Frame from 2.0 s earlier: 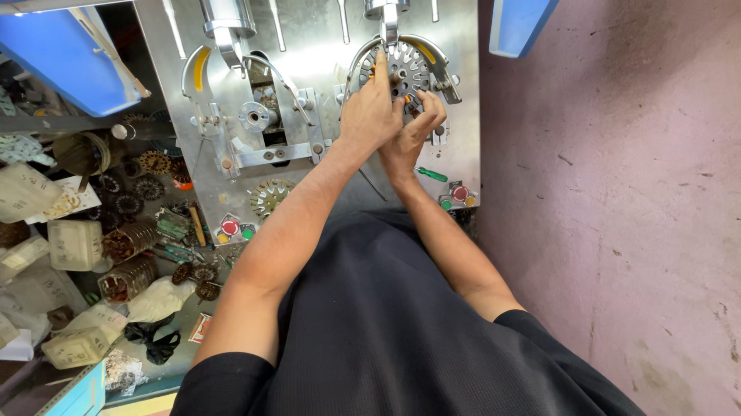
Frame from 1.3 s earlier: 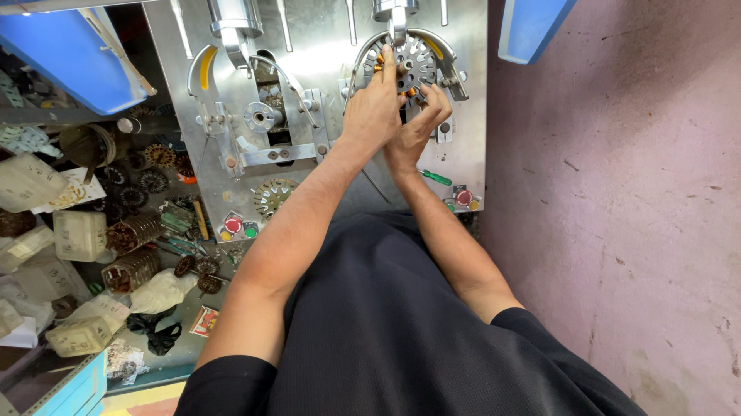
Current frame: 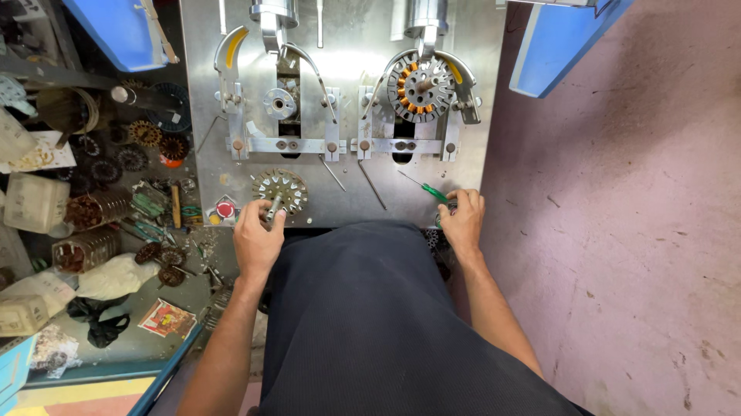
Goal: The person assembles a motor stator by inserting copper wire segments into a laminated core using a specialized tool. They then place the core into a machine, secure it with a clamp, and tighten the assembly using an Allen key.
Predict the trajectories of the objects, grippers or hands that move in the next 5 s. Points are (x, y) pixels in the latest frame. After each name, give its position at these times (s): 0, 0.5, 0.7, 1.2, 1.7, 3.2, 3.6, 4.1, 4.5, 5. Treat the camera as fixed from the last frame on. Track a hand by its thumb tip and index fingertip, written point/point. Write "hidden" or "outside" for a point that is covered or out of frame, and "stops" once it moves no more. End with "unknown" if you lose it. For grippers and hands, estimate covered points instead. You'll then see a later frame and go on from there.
bare laminated stator core with shaft: (279, 194) (264, 195) (248, 188) (238, 179) stops
left hand: (281, 211)/(268, 206) (259, 208)/(249, 206) (240, 208)/(231, 204) (218, 198)/(209, 194) (205, 165)/(206, 148) outside outside outside stops
right hand: (440, 207)/(448, 198) (365, 197)/(372, 190) (326, 182)/(334, 177) (342, 188)/(344, 186) (285, 148)/(284, 121) outside outside outside outside outside

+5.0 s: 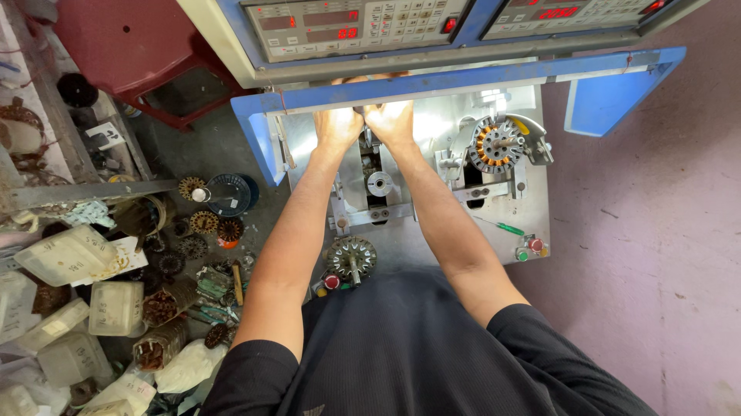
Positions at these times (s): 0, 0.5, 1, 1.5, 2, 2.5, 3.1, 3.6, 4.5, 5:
cylindrical steel winding head: (360, 111) (360, 111) (360, 111) (360, 111) (360, 111) (360, 111) (360, 111) (360, 111) (367, 110) (420, 259)
small silver Allen key: hidden hidden hidden (379, 121) (412, 228) (450, 235) (489, 238) hidden hidden hidden
left hand: (362, 96)/(364, 83) (364, 93)/(363, 81) (365, 94)/(364, 87) (368, 131)/(363, 130) (394, 249)/(398, 245) (439, 245)/(437, 242) (450, 266)/(440, 260) (332, 132)/(306, 126) (338, 99)/(335, 95) (416, 319)/(419, 253)
right hand: (367, 92)/(373, 86) (367, 91)/(371, 84) (369, 90)/(371, 85) (387, 125)/(387, 120) (403, 240)/(405, 233) (448, 243)/(449, 237) (472, 230)/(484, 240) (351, 125)/(375, 113) (346, 121)/(381, 116) (423, 230)/(404, 234)

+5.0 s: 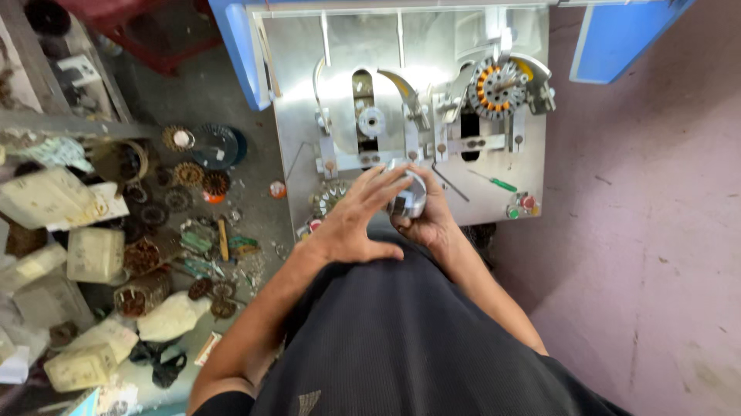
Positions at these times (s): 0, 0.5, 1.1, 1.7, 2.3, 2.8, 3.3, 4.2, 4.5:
bare laminated stator core with shaft: (331, 198) (331, 198) (331, 198) (333, 212) (349, 242) (360, 249) (359, 252) (351, 210) (351, 211)
cylindrical steel winding head: (409, 196) (419, 225) (447, 226) (452, 231) (454, 228) (442, 230) (435, 228) (429, 212) (426, 214)
small silver Allen key: hidden hidden hidden hidden (490, 225) (477, 221) (465, 218) (456, 190) (462, 195)
left hand: (401, 253)/(408, 178) (426, 251)/(418, 225) (356, 255)/(360, 207) (341, 218)/(338, 199) (357, 225)/(341, 215) (382, 244)/(356, 226) (379, 220)/(349, 223) (368, 162)/(333, 179) (371, 166)/(335, 182)
right hand: (413, 163)/(393, 170) (423, 196)/(407, 215) (455, 199)/(418, 209) (474, 217)/(440, 216) (465, 220)/(457, 204) (453, 220)/(443, 203) (442, 218)/(431, 209) (446, 196)/(432, 213) (445, 200)/(434, 217)

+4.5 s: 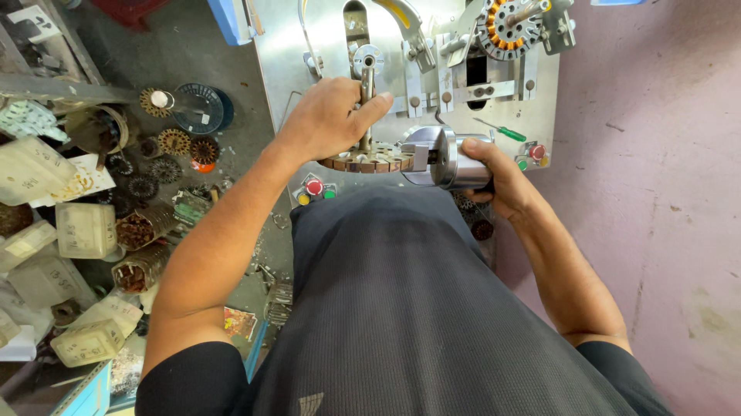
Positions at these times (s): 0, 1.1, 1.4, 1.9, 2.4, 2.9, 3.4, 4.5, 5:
bare laminated stator core with shaft: (366, 157) (335, 193) (325, 171) stops
cylindrical steel winding head: (448, 159) (448, 185) (490, 187) (574, 176) (589, 148) (557, 108) outside outside outside
small silver Allen key: (491, 135) hidden hidden (516, 163) (504, 147) (494, 131) hidden hidden hidden
left hand: (390, 100)/(348, 123) (342, 151)/(326, 168) (338, 149)/(320, 157) (374, 150)/(353, 143) (499, 156)/(496, 162) (480, 141)/(465, 126) (378, 20)/(371, 4) outside/(329, 2) outside
right hand: (472, 141)/(457, 163) (461, 178)/(448, 175) (504, 179)/(462, 178) (546, 180)/(490, 194) (520, 178)/(493, 169) (486, 136)/(466, 126) outside/(381, 10) outside outside

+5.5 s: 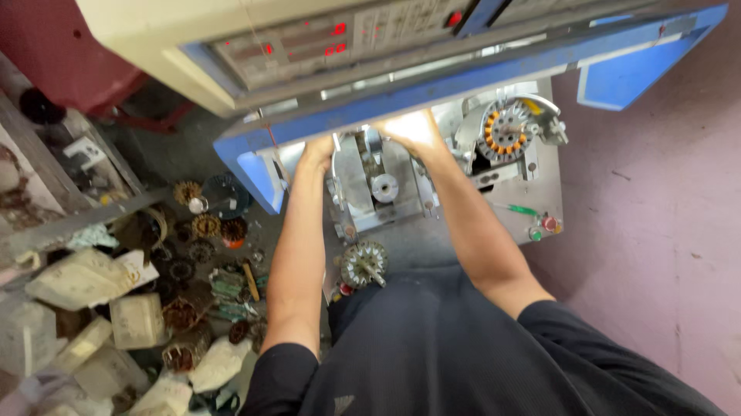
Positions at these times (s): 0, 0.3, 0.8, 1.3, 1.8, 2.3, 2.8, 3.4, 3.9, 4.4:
cylindrical steel winding head: (370, 134) (374, 118) (374, 135) (397, 175) stops
small silver Allen key: hidden hidden hidden hidden (418, 232) (440, 228) (425, 226) stops
left hand: (349, 121)/(351, 119) (349, 103)/(349, 93) (348, 102)/(351, 99) (325, 143)/(329, 135) (413, 261)/(413, 257) (447, 293)/(448, 278) (447, 302)/(442, 280) (445, 279)/(438, 273) (422, 264)/(419, 259) (425, 265)/(431, 258)
right hand: (373, 118)/(377, 106) (371, 99)/(380, 93) (376, 108)/(382, 106) (418, 191)/(426, 190) (435, 248)/(435, 238) (465, 241)/(466, 235) (465, 232)/(463, 229) (450, 253)/(442, 251) (425, 240)/(414, 241) (436, 226)/(406, 240)

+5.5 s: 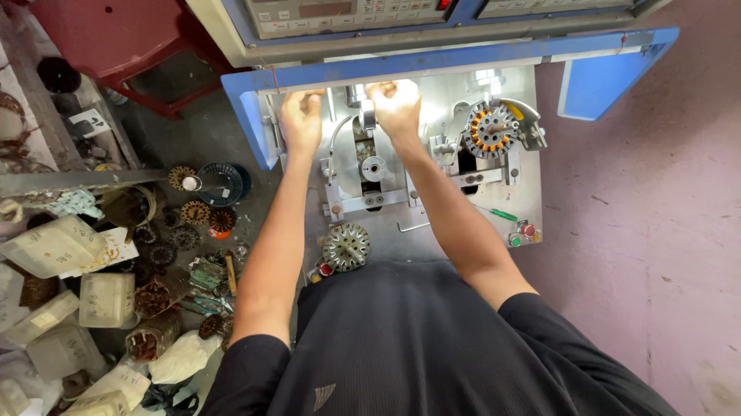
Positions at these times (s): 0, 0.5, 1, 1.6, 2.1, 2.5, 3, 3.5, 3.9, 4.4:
left hand: (319, 97)/(319, 88) (347, 86)/(355, 77) (348, 85)/(349, 76) (341, 97)/(347, 88) (345, 95)/(352, 84) (344, 98)/(352, 84) (345, 94)/(352, 78) (346, 95)/(350, 75) stops
right hand: (373, 89)/(374, 91) (371, 82)/(379, 78) (391, 76)/(403, 70) (368, 77)/(374, 84) (367, 81)/(369, 79) (364, 79)/(372, 83) (362, 79)/(372, 77) (360, 78)/(369, 75) (360, 77)/(372, 71) (364, 76)/(368, 68)

